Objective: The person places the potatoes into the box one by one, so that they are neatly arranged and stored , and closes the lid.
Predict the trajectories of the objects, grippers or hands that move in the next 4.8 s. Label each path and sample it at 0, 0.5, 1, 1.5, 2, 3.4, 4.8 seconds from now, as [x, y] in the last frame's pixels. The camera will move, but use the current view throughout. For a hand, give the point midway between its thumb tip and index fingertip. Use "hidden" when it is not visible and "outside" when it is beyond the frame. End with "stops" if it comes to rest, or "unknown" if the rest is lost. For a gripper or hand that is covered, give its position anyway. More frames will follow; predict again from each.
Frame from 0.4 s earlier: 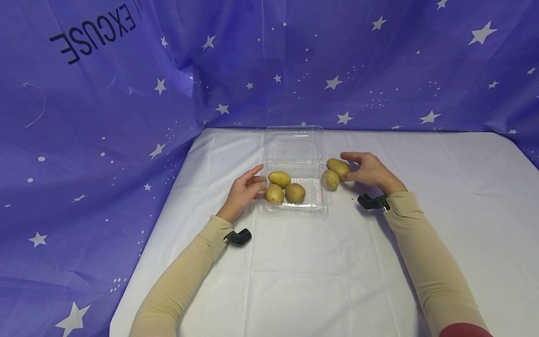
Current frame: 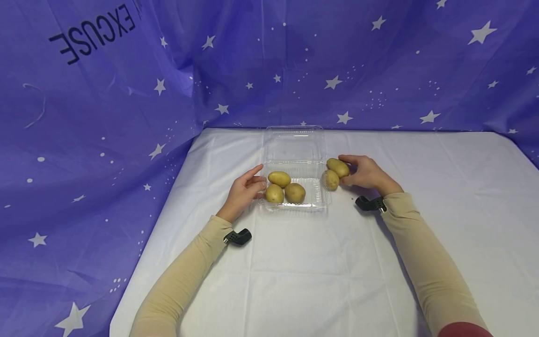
long yellow potato: [339, 168] [338, 168] [338, 168] [340, 167] [342, 163] [316, 168] [303, 182]
right hand: [340, 170] [339, 170] [339, 170] [340, 169] [343, 165] [317, 171] [303, 182]

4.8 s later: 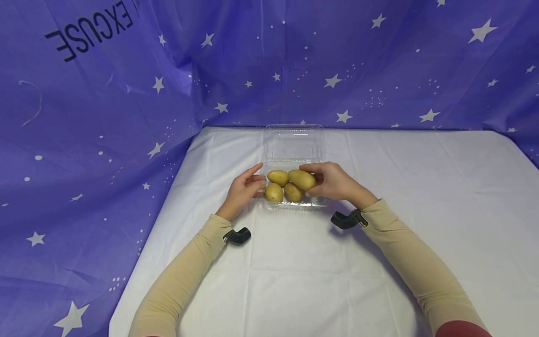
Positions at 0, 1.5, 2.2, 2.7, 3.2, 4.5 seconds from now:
right hand: [303, 181] [336, 150] [343, 153] [335, 168] [330, 176] [334, 171]

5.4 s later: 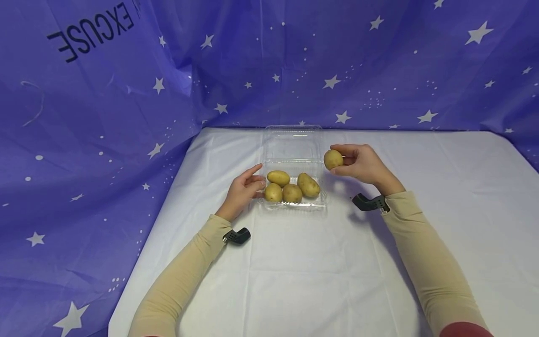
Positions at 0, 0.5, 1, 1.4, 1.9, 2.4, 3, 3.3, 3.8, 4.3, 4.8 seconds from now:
round yellow potato: [334, 160] [320, 166] [311, 170] [306, 172] [300, 176] [295, 177] stops
left hand: [261, 173] [261, 173] [261, 174] [261, 173] [261, 173] [261, 173] [261, 173] [261, 173] [258, 166] [260, 152] [260, 151]
right hand: [331, 160] [318, 166] [309, 169] [303, 173] [297, 176] [299, 173] [303, 168] [309, 161] [321, 151] [331, 147] [328, 152]

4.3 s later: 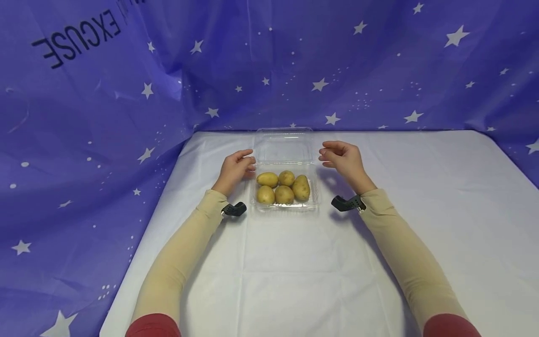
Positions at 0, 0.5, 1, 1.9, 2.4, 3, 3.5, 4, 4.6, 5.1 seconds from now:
clear plastic clamshell box: [285, 169] [285, 169] [285, 169] [284, 164] [284, 163] [284, 167] [284, 173] [283, 181] stops
left hand: [251, 155] [251, 153] [253, 154] [253, 152] [250, 151] [247, 148] [245, 150] [244, 156] [247, 174] [248, 189]
right hand: [321, 148] [318, 153] [316, 156] [315, 154] [316, 148] [320, 140] [321, 144] [320, 155] [320, 168] [323, 182]

